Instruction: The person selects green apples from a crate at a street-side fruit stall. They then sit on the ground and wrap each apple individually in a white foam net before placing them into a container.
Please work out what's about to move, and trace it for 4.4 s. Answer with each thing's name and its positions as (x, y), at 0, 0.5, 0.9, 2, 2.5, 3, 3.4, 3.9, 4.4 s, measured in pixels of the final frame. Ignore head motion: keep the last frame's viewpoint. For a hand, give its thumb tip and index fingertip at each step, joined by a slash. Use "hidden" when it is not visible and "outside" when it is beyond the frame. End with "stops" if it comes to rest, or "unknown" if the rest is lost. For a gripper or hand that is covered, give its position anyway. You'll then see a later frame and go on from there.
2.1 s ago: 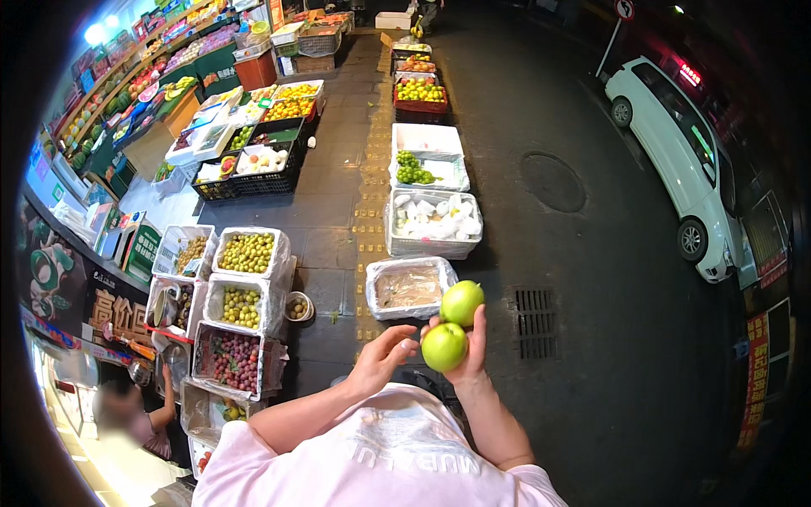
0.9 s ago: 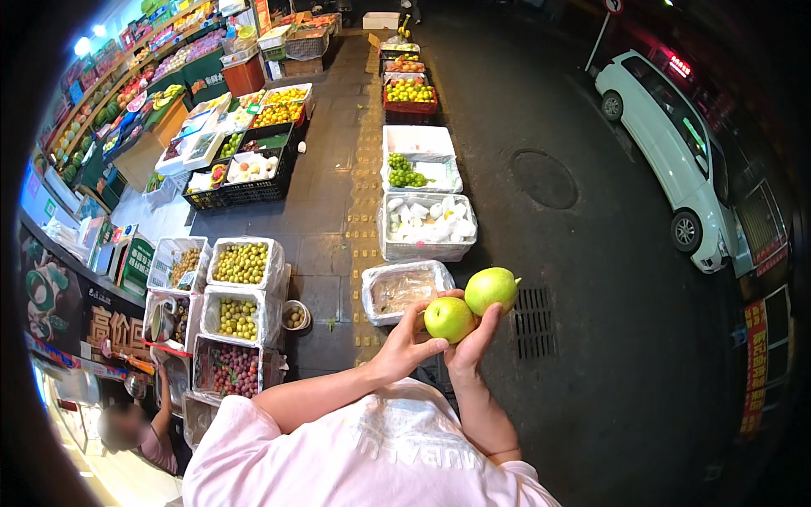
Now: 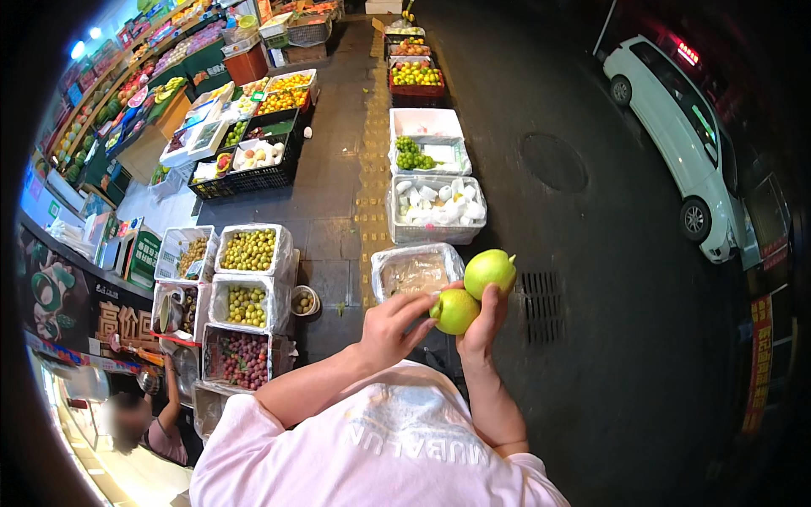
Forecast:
green pear: (454, 311) (435, 301) (440, 305) (357, 276) (313, 198) (328, 147) (364, 151) (399, 190) (401, 199)
green pear with a red blush: (490, 275) (508, 272) (492, 272) (401, 233) (391, 191) (400, 170) (412, 197) (404, 196) (406, 204)
left hand: (434, 324)/(435, 295) (417, 298)/(436, 290) (431, 316)/(434, 290) (355, 273)/(360, 267) (312, 191)/(317, 199) (330, 139)/(329, 149) (366, 146)/(366, 153) (395, 191)/(404, 187) (397, 201)/(408, 198)
right hand: (489, 285)/(482, 270) (510, 281)/(488, 266) (502, 283)/(469, 272) (412, 235)/(401, 240) (405, 189)/(391, 200) (409, 170)/(397, 176) (418, 196)/(409, 203) (405, 192)/(403, 203) (400, 201)/(411, 211)

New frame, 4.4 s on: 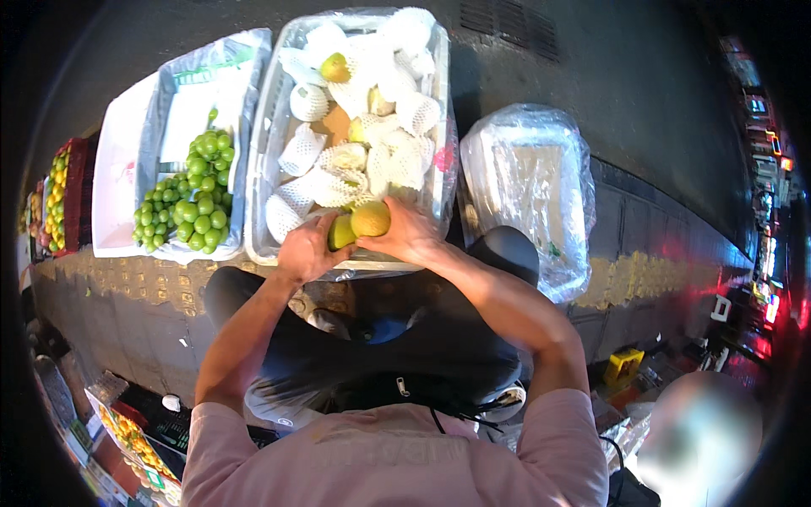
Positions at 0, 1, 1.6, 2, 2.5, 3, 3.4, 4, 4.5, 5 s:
green pear: (342, 232) (339, 232) (337, 233) (337, 233) (337, 233) (337, 233) (331, 235) (334, 150) (318, 172) (325, 170)
green pear with a red blush: (370, 221) (362, 236) stops
white foam net: hidden hidden (313, 173) (326, 177) (326, 205) (312, 154) (295, 148) (315, 165) (302, 165) (320, 153)
left hand: (352, 246)/(337, 209) (340, 233)/(331, 214) (312, 182)/(309, 156) (315, 174)/(322, 164) (294, 179)/(323, 178) (298, 151)/(312, 151) (268, 140)/(286, 135) (292, 148)/(321, 138) (283, 149)/(299, 146) (317, 173)/(319, 142)
right hand: (360, 242)/(386, 205) (409, 115)/(420, 117) (319, 202)/(313, 194) (320, 174)/(327, 154) (329, 166)/(319, 175) (327, 143)/(327, 157) (344, 243)/(324, 212) (338, 155)/(338, 128) (328, 192)/(309, 139) (325, 183)/(328, 117)

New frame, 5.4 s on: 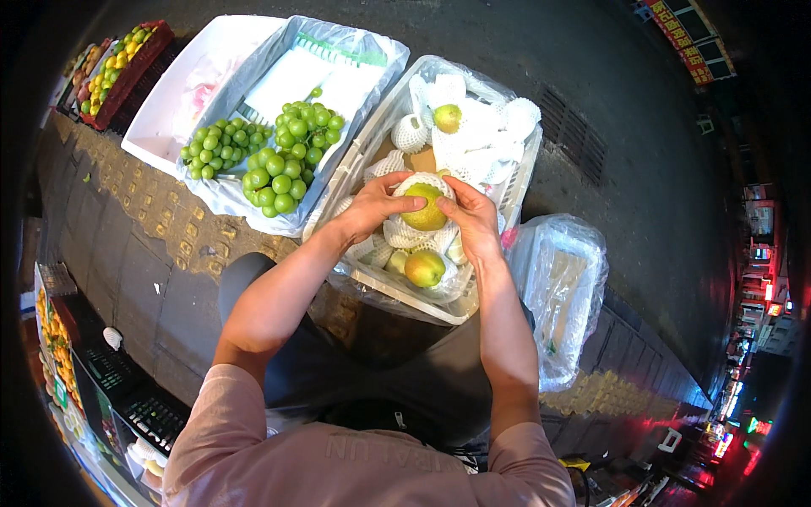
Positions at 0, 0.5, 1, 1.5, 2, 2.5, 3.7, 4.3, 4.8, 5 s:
green pear: (424, 207) (419, 200) (427, 243) (411, 307) (415, 311) (404, 345) (415, 333) (440, 295) (436, 250) (433, 236)
white foam net: (424, 198) (419, 200) (427, 245) (410, 310) (414, 313) (403, 347) (414, 335) (439, 298) (428, 241) (425, 236)
white foam net: (385, 166) (385, 166) (385, 166) (385, 174) (572, 286) (548, 299) hidden hidden hidden hidden
white foam net: hidden hidden hidden hidden hidden (410, 195) (407, 195) (584, 274) hidden hidden
left hand: (422, 201)/(420, 178) (415, 191)/(411, 177) (431, 226)/(435, 224) (421, 291)/(431, 280) (422, 294)/(433, 285) (418, 333)/(428, 324) (431, 317)/(437, 325) (445, 277)/(460, 272) (440, 229)/(443, 225) (434, 212)/(433, 217)
right hand: (440, 198)/(441, 177) (426, 206)/(430, 186) (473, 177)/(467, 171) (391, 180)/(395, 174) (561, 276)/(570, 273) (354, 236)/(371, 192) (409, 205)/(414, 185) (591, 286)/(600, 270) (427, 270)/(456, 217) (420, 249)/(445, 206)

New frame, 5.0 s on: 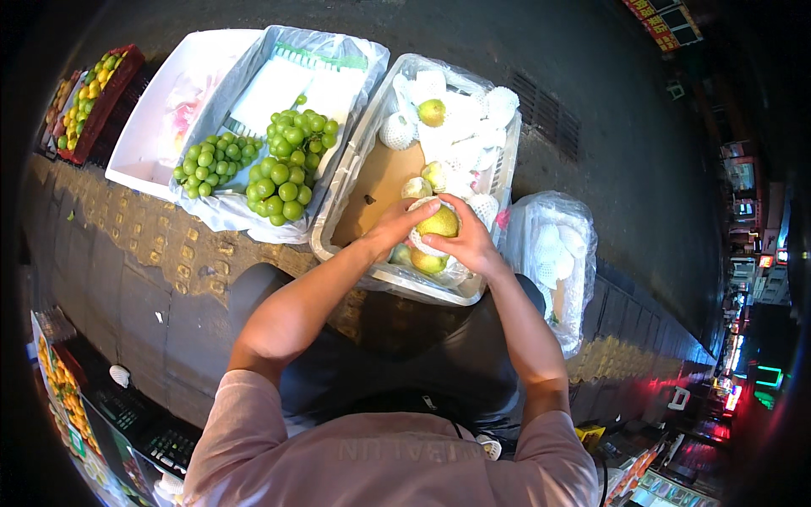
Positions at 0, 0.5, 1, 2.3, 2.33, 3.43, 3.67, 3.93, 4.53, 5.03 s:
green pear: (437, 224) (380, 208) stops
white foam net: (431, 226) (376, 208) (384, 209) stops
white foam net: (483, 209) (483, 209) (483, 209) (483, 209) (483, 209) (582, 203) (551, 289) (551, 292) hidden hidden
bunch of white foam nets: hidden hidden (484, 112) (484, 112) (484, 112) (484, 112) (484, 112) (484, 112) (463, 107) (483, 104)
left hand: (435, 202)/(431, 207) (428, 220)/(428, 199) (428, 234)/(429, 209) (418, 299)/(429, 283) (416, 299)/(428, 285) (406, 299)/(405, 283) (408, 300)/(408, 282) (406, 297)/(402, 282) (412, 304)/(401, 288) (414, 304)/(404, 288)
right hand: (426, 239)/(442, 195) (384, 213)/(401, 195) (397, 225)/(410, 200) (439, 280)/(446, 270) (456, 248)/(464, 236) (586, 209)/(592, 205) (555, 288)/(561, 284) (564, 282)/(573, 285) (449, 134)/(456, 95) (498, 117)/(499, 100)

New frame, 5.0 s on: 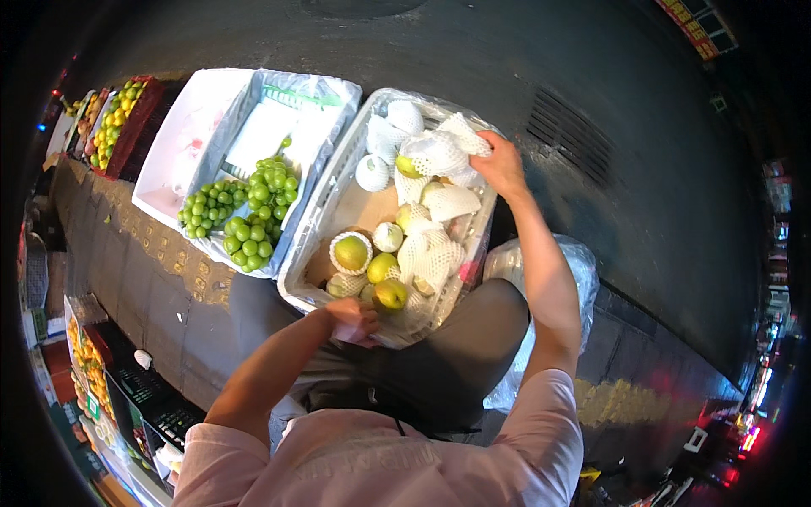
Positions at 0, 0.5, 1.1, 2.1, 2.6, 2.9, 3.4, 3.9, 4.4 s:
bunch of white foam nets: (449, 146) (551, 343) (564, 340) hidden hidden hidden hidden hidden hidden
green pear: (407, 165) (407, 165) (407, 165) (393, 146) (380, 211) (386, 224) (382, 228) (388, 216) (363, 188)
right hand: (471, 157)/(477, 135) (564, 346)/(569, 325) (559, 313)/(572, 288) (417, 137)/(401, 135) (397, 222)/(386, 166) (395, 242)/(389, 174) (393, 233)/(380, 187) (405, 212)/(386, 177) (360, 191)/(369, 166)

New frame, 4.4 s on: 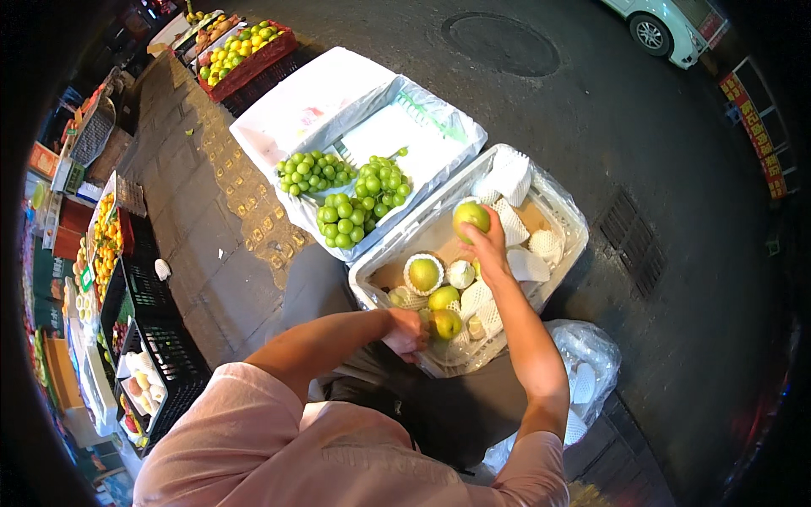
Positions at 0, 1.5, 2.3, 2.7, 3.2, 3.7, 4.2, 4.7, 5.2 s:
green pear: (471, 222) (439, 142) stops
white foam net: (511, 175) (589, 386) hidden hidden hidden hidden hidden hidden hidden
white foam net: (509, 223) (509, 223) (503, 223) (587, 295) hidden hidden hidden hidden hidden
right hand: (465, 223)/(478, 206) (588, 392)/(596, 383) (502, 224)/(519, 203) (590, 303)/(596, 292) (561, 277)/(572, 258) (502, 226)/(510, 201) (466, 227)/(485, 205) (462, 200)/(461, 219) (494, 208)/(506, 206)

